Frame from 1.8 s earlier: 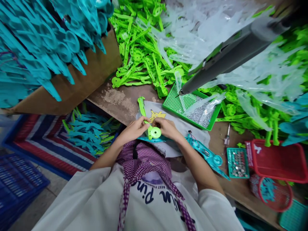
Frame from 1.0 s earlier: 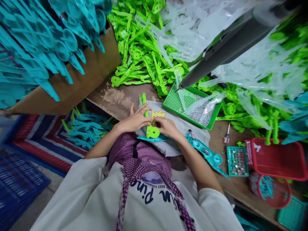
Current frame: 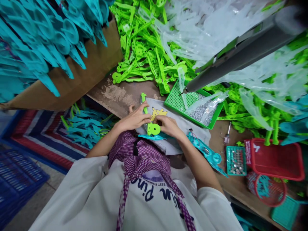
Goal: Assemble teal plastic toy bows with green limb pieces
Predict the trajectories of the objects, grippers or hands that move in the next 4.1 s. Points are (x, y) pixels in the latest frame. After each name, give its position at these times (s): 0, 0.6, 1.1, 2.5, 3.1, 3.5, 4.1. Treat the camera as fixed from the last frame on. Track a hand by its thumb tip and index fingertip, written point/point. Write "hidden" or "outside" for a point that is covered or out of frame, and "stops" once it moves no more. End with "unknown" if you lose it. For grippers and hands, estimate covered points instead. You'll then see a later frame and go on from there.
gray electric screwdriver: (236, 55) (236, 55) (236, 55) (245, 50) (228, 51) (222, 52) (226, 53)
left hand: (149, 121)/(150, 121) (151, 120)/(150, 115) (151, 121)/(150, 115) (152, 119)/(150, 100) stops
right hand: (155, 126)/(154, 125) (155, 125)/(152, 126) (161, 134)/(157, 129) (238, 47)/(219, 58) (229, 50)/(206, 58) (223, 49)/(203, 60) (228, 53)/(206, 61)

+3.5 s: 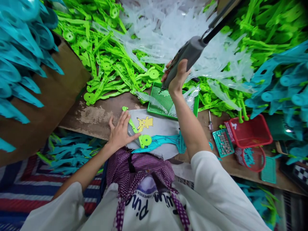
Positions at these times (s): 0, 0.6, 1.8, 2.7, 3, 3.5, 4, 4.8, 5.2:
gray electric screwdriver: (183, 61) (186, 62) (117, 82) (198, 86) (218, 110) (260, 99) (197, 70) (191, 68) (205, 108)
left hand: (141, 133)/(132, 113) (140, 133)/(132, 114) (141, 133)/(131, 115) (111, 125)/(105, 119) (96, 123)/(94, 125) (164, 114)/(164, 118) (133, 129)/(134, 127) (144, 151)/(151, 145) (146, 152)/(151, 146)
right hand: (183, 57)/(169, 67) (188, 60)/(172, 67) (117, 83)/(113, 88) (234, 83)/(167, 80) (226, 111)/(182, 102) (257, 106)/(214, 95) (192, 68)/(176, 70) (191, 64)/(173, 70) (211, 105)/(167, 100)

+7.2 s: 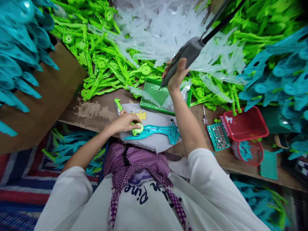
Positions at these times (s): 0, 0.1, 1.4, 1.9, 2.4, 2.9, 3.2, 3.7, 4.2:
green plastic bow limb: (128, 120) (128, 120) hidden (122, 118) (125, 123) (127, 124) (126, 125) (126, 131) (130, 135)
teal toy bow body: (172, 132) (172, 132) (172, 132) (172, 132) (172, 132) (172, 132) (172, 135) (172, 138) (177, 142)
gray electric screwdriver: (182, 60) (182, 60) hidden (126, 135) (183, 125) (196, 91) (150, 52) stops
clear plastic limb cover: (119, 112) (119, 112) hidden (113, 116) hidden hidden hidden hidden hidden

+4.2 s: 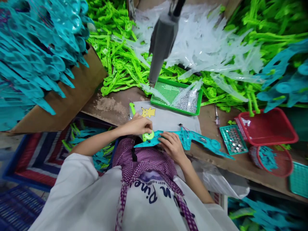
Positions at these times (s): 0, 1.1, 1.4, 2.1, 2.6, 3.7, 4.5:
green plastic bow limb: (140, 125) (145, 114) stops
left hand: (152, 132)/(150, 132) (135, 116)/(138, 107) (139, 112)/(140, 111) (137, 113)/(139, 114) (130, 112)/(133, 111) (138, 111)/(139, 112) (133, 111)/(135, 112)
right hand: (160, 143)/(157, 140) (143, 125)/(145, 113) (144, 125)/(145, 111) (143, 126)/(144, 113) (143, 124)/(143, 112) (146, 121)/(144, 113) (147, 121)/(145, 112)

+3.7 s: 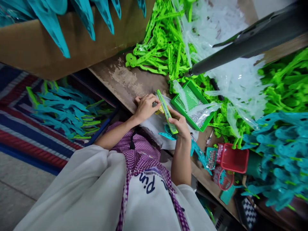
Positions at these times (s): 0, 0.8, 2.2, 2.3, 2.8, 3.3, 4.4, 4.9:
green plastic bow limb: (166, 111) (167, 111) (159, 111) (160, 108) (155, 99) (150, 99) (139, 90) (139, 93)
teal toy bow body: (193, 145) (193, 145) (187, 141) (187, 140) (178, 135) (177, 132) (164, 124) (167, 124)
clear plastic limb cover: (165, 110) (165, 110) (155, 111) (155, 109) (150, 100) (144, 90) (132, 91) (132, 88)
left hand: (159, 103)/(159, 104) (156, 101)/(156, 103) (150, 97)/(149, 99) (150, 96)/(149, 97) (151, 84)/(149, 83) (161, 112)/(159, 110) (151, 105)/(150, 103) (156, 109)/(152, 102)
right hand: (167, 119)/(165, 108) (169, 119)/(166, 107) (161, 135)/(163, 124) (159, 133)/(162, 122) (153, 122)/(155, 112) (158, 125)/(158, 116) (151, 117)/(149, 110) (214, 162)/(208, 156)

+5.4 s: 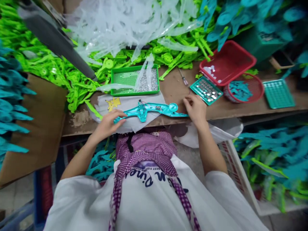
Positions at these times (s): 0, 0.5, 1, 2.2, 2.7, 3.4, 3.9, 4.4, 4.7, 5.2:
green plastic bow limb: hidden (171, 69) (171, 69) (167, 70) (178, 32) (100, 107) (87, 100) stops
green plastic bow limb: hidden hidden hidden hidden hidden (197, 46) (196, 45) (191, 79) (194, 83) (182, 95)
left hand: (126, 121)/(127, 118) (138, 127)/(140, 126) (186, 96)/(184, 96) (171, 100)/(169, 104) (170, 101)/(169, 105) unknown
right hand: (185, 101)/(184, 100) (184, 99)/(182, 100) (179, 103)/(175, 97) (165, 64)/(167, 64) (194, 18)/(188, 32) (110, 123)/(113, 124) (188, 58)/(185, 56) (183, 96)/(190, 89) (184, 102)/(189, 95) (175, 112)/(177, 107)

